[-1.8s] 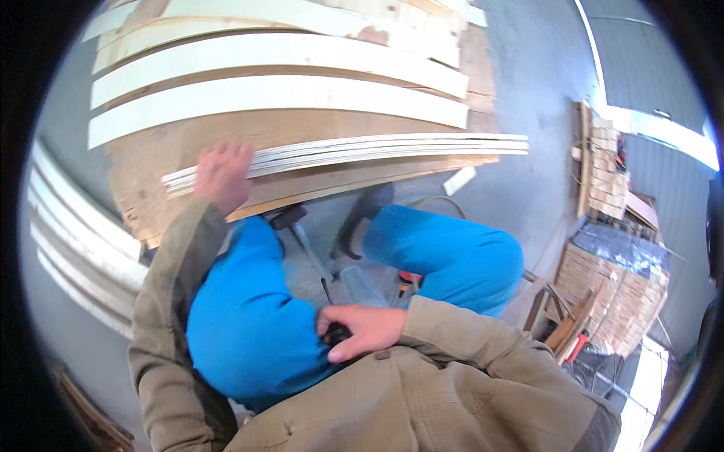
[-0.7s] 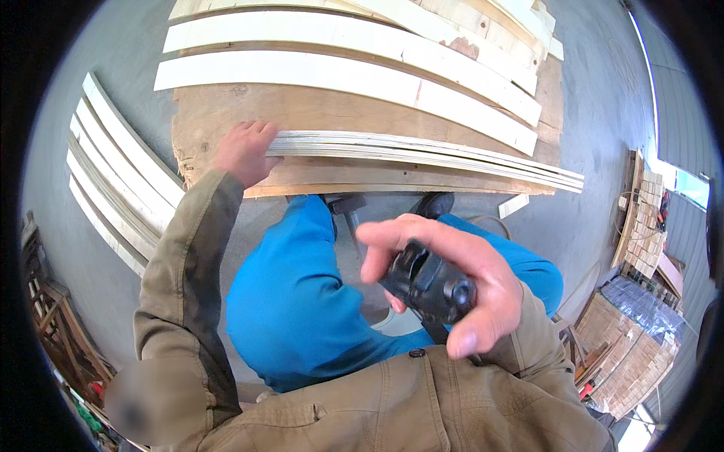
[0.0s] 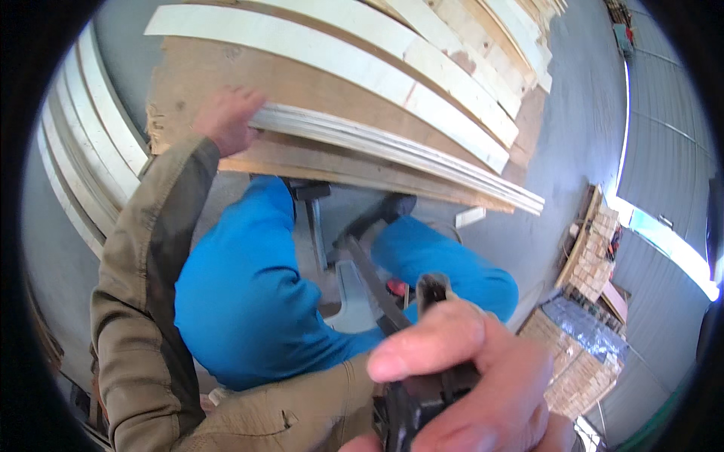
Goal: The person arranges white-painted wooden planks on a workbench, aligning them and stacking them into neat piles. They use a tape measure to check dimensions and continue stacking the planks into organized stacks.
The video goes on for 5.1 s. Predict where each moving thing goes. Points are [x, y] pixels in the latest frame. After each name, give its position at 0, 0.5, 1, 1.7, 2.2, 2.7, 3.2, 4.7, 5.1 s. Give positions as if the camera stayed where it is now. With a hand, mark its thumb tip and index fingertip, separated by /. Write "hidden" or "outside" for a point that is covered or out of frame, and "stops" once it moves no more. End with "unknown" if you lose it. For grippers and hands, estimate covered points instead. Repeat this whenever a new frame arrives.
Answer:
black tape measure: [421, 405] [428, 407] [406, 315] [374, 215] [374, 293] [316, 272] [273, 252] [267, 252] [278, 250]
stack of white wooden planks: [379, 142] [383, 145] [380, 139] [410, 152] [410, 152] [410, 152] [375, 140] [368, 141] [384, 147]
left hand: [253, 130]/[258, 108] [254, 127]/[262, 105] [255, 130]/[260, 104] [324, 194]/[342, 136] [336, 285]/[327, 269] [282, 128]/[277, 124] [236, 129]/[250, 79] [254, 126]/[259, 108] [248, 125]/[258, 105]
right hand: outside outside [352, 345]/[377, 281] [337, 243]/[373, 148] [332, 315]/[359, 233] [294, 236]/[283, 234] [270, 222]/[260, 227] [266, 224]/[269, 235] [268, 216]/[265, 222]

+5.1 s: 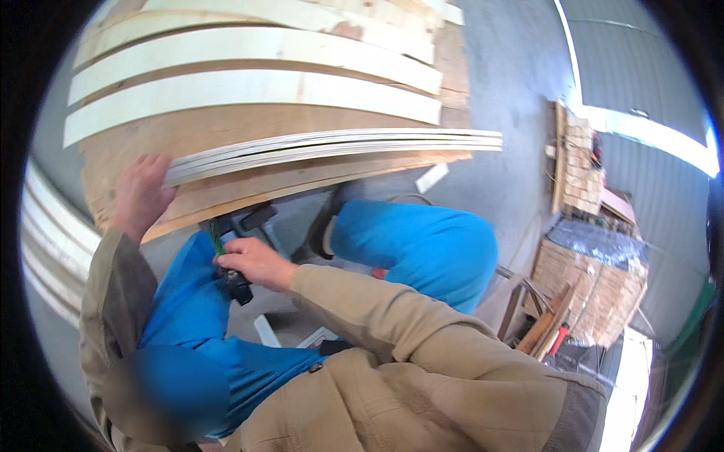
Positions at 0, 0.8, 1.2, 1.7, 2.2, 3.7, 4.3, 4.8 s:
black tape measure: [238, 287] [383, 95] [359, 31] [345, 50] [445, 63] [454, 74] stops
stack of white wooden planks: [305, 147] [308, 149] [303, 155] [304, 156] [310, 157] [331, 147] [320, 147] [310, 163]
left hand: [170, 185]/[169, 165] [166, 187]/[165, 165] [167, 187]/[172, 167] [168, 187]/[172, 169] [165, 191]/[171, 167] [162, 192]/[165, 155] [189, 186]/[193, 156] [139, 205]/[142, 169]
right hand: [217, 260]/[219, 265] [375, 98]/[372, 45] [353, 39]/[354, 8] [334, 62]/[339, 26] [426, 67]/[448, 46] [412, 152]/[418, 136] [414, 153]/[420, 139] [387, 172]/[387, 150]

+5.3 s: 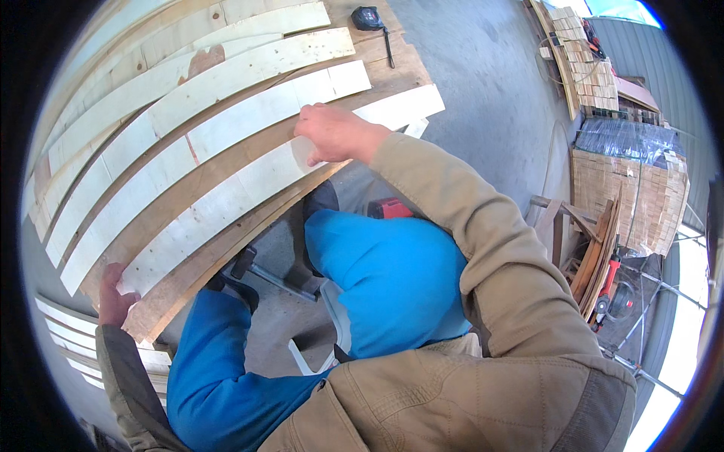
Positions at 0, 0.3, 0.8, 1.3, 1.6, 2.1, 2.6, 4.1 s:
stack of white wooden planks: [251, 188] [250, 184] [243, 160] [282, 161] [287, 154] [288, 158] [284, 160] [245, 186]
left hand: [133, 303]/[124, 270] [133, 297]/[120, 256] [138, 298]/[119, 258] [199, 269]/[178, 221] [208, 253]/[189, 211] [209, 250]/[190, 211] [210, 248]/[190, 210] [198, 240]/[185, 214]
right hand: [310, 164]/[304, 141] [311, 158]/[304, 127] [407, 200]/[416, 176] [408, 137]/[406, 109] [403, 124]/[400, 97] [401, 121]/[402, 97] [405, 122]/[410, 97] [436, 102]/[438, 87]

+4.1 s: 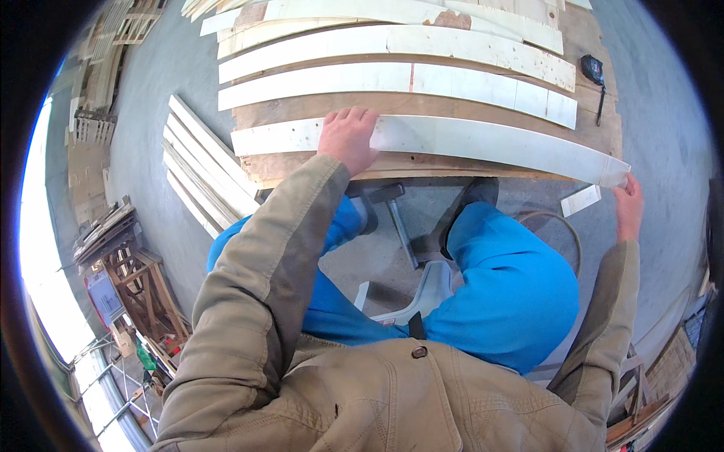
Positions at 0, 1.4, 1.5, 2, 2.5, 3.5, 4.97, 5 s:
stack of white wooden planks: [436, 136] [467, 149] [468, 147] [475, 140] [475, 140] [477, 140] [446, 139] [445, 140]
left hand: [371, 144]/[375, 118] [359, 153]/[365, 119] [357, 155]/[364, 119] [359, 148]/[366, 113] [361, 147]/[365, 113] [364, 147]/[370, 113] [384, 150]/[392, 116] [385, 149]/[393, 117]
right hand: [616, 183]/[624, 171] [611, 181]/[616, 173] [612, 180]/[617, 173] [607, 174]/[616, 171] [606, 178]/[609, 176] stops

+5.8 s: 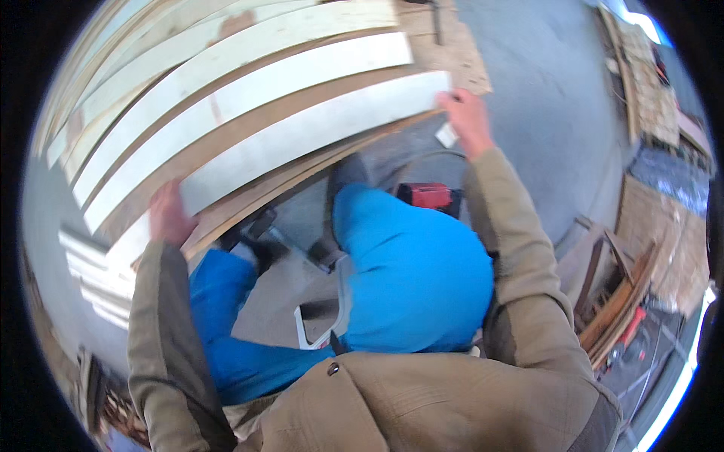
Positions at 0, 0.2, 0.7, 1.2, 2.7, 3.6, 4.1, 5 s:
stack of white wooden planks: [260, 155] [244, 159] [215, 170] [228, 161] [283, 124] [288, 112] [289, 120] [302, 121]
left hand: [192, 214]/[181, 179] [167, 224]/[155, 193] [183, 216]/[158, 162] [311, 142]/[306, 91] [275, 152]/[266, 86] [298, 135]/[298, 74] [291, 152]/[292, 93] [303, 145]/[304, 93]
right hand: [439, 96]/[443, 99] [392, 100]/[403, 103] [352, 108]/[367, 105] [347, 112]/[360, 106] [359, 116]/[362, 101] [364, 116]/[362, 101] [367, 111]/[367, 100] [356, 119]/[359, 107]

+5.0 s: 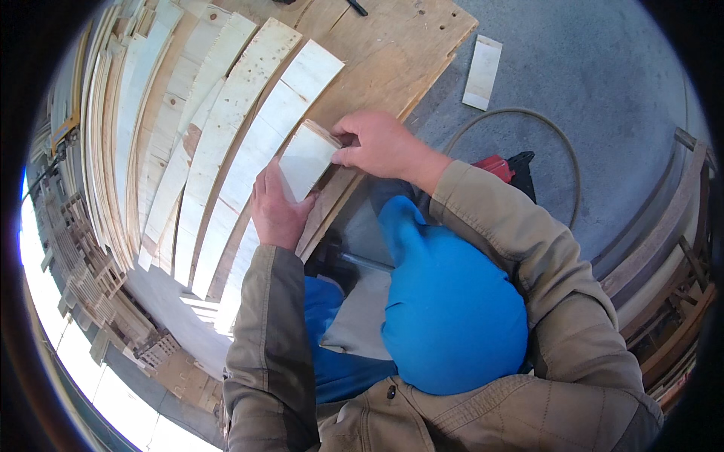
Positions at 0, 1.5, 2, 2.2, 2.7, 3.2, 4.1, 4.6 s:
stack of white wooden planks: [288, 186] [245, 285] [262, 443] outside [274, 450] [276, 445] [245, 408] [219, 354]
left hand: [313, 194]/[278, 158] [271, 308]/[227, 285] [262, 413]/[234, 426] [268, 422]/[241, 436] [270, 424]/[245, 439] [274, 422]/[247, 436] [272, 404]/[219, 391] [252, 346]/[184, 321]
right hand: [332, 158]/[336, 137] [291, 290]/[256, 246] [294, 448]/outside outside outside outside [279, 435]/[239, 413] [219, 368]/[216, 318]

